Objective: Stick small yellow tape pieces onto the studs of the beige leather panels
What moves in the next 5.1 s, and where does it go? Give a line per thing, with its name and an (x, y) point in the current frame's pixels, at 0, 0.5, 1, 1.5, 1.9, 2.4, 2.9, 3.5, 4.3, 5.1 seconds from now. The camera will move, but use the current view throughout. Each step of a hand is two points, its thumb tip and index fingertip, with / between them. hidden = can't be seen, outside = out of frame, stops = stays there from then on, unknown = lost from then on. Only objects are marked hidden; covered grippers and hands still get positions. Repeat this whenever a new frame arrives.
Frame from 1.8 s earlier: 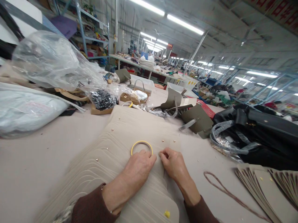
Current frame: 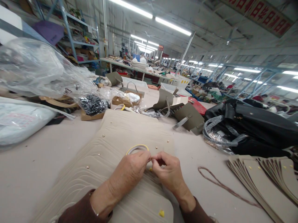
yellow tape roll: (138, 154) (138, 151) (142, 148) (139, 152) (139, 152) (139, 152) (139, 152) (144, 151) (144, 152) (138, 151)
left hand: (147, 159)/(148, 164) (149, 158)/(148, 166) (146, 159)/(151, 159) (143, 162)/(148, 166) (146, 163)/(149, 166) (146, 163)/(149, 167) (145, 163)/(148, 167) (153, 158)/(161, 150) (152, 160)/(154, 166) (147, 160)/(150, 162)
right hand: (155, 160)/(152, 164) (153, 156)/(153, 159) (160, 151)/(159, 154) (158, 158)/(159, 162) (154, 165)/(157, 172) (155, 165)/(154, 170) (155, 165)/(153, 170) (160, 157)/(156, 155) (159, 154)/(158, 158) (158, 154)/(155, 157)

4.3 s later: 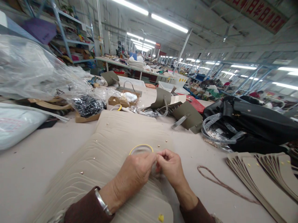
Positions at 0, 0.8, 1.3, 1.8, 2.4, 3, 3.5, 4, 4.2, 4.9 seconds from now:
yellow tape roll: (141, 154) (136, 153) (135, 153) (135, 151) (138, 148) (140, 154) (139, 154) (141, 153) (143, 157) (142, 155)
small yellow tape piece: (156, 155) (151, 156) (152, 157) (154, 163) (156, 170) (156, 170) (156, 170) (156, 170) (156, 170) hidden
left hand: (150, 162)/(151, 169) (144, 162)/(148, 165) (142, 162)/(146, 164) (144, 160)/(146, 163) (144, 157)/(147, 161) (149, 161)/(155, 148) (148, 158)/(149, 165) (151, 160)/(151, 166) (152, 160)/(153, 166) (151, 164)/(153, 167)
right hand: (156, 156)/(156, 160) (156, 155)/(153, 159) (158, 158)/(155, 159) (155, 164)/(153, 169) (162, 149)/(161, 151) (155, 160)/(151, 160) (156, 159)/(152, 162) (156, 157)/(154, 161) (163, 153)/(163, 156) (160, 166)/(162, 169)

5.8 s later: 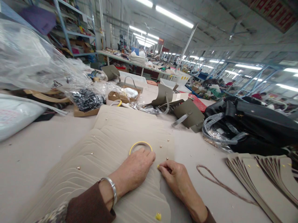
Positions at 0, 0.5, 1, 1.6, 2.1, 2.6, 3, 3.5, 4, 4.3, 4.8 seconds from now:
yellow tape roll: (141, 151) (145, 153) (145, 154) (147, 152) (141, 149) (140, 150) (140, 150) (145, 151) (144, 152) (145, 150) (139, 149)
small yellow tape piece: hidden hidden hidden hidden (160, 152) (160, 152) (159, 157) (158, 164) stops
left hand: (149, 161)/(151, 165) (153, 162)/(161, 159) (154, 163)/(160, 154) (155, 161)/(156, 167) (146, 161)/(151, 164) (146, 160)/(150, 165) (148, 160)/(151, 164) (154, 159)/(160, 147) (154, 159)/(155, 162) (154, 158)/(155, 165) (146, 159)/(149, 163)
right hand: (161, 168)/(159, 172) (161, 163)/(160, 172) (161, 162)/(156, 165) (164, 153)/(164, 157) (161, 152)/(159, 155) (164, 150)/(163, 151) (160, 153)/(158, 154) (163, 156)/(159, 153) (162, 160)/(157, 162) (158, 156)/(158, 161) (169, 162)/(169, 167)

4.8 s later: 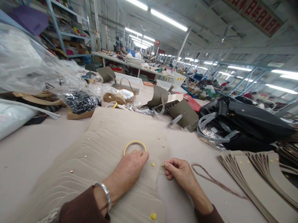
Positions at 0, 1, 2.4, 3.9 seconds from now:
yellow tape roll: (135, 151) (135, 151) (148, 149) (144, 147)
small yellow tape piece: (162, 165) (161, 166) hidden (162, 173)
left hand: (142, 160)/(144, 164) (144, 161)/(145, 165) (157, 159)/(157, 166) (149, 158)/(153, 161)
right hand: (165, 162)/(165, 167) (164, 165)/(161, 170) (161, 157)/(161, 162) (163, 153)/(161, 156)

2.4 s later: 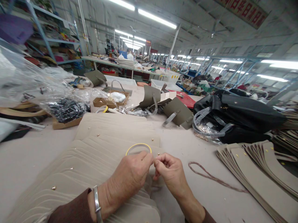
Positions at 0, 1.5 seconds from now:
left hand: (148, 163)/(149, 170) (142, 161)/(147, 164)
right hand: (152, 160)/(154, 165) (157, 154)/(155, 158)

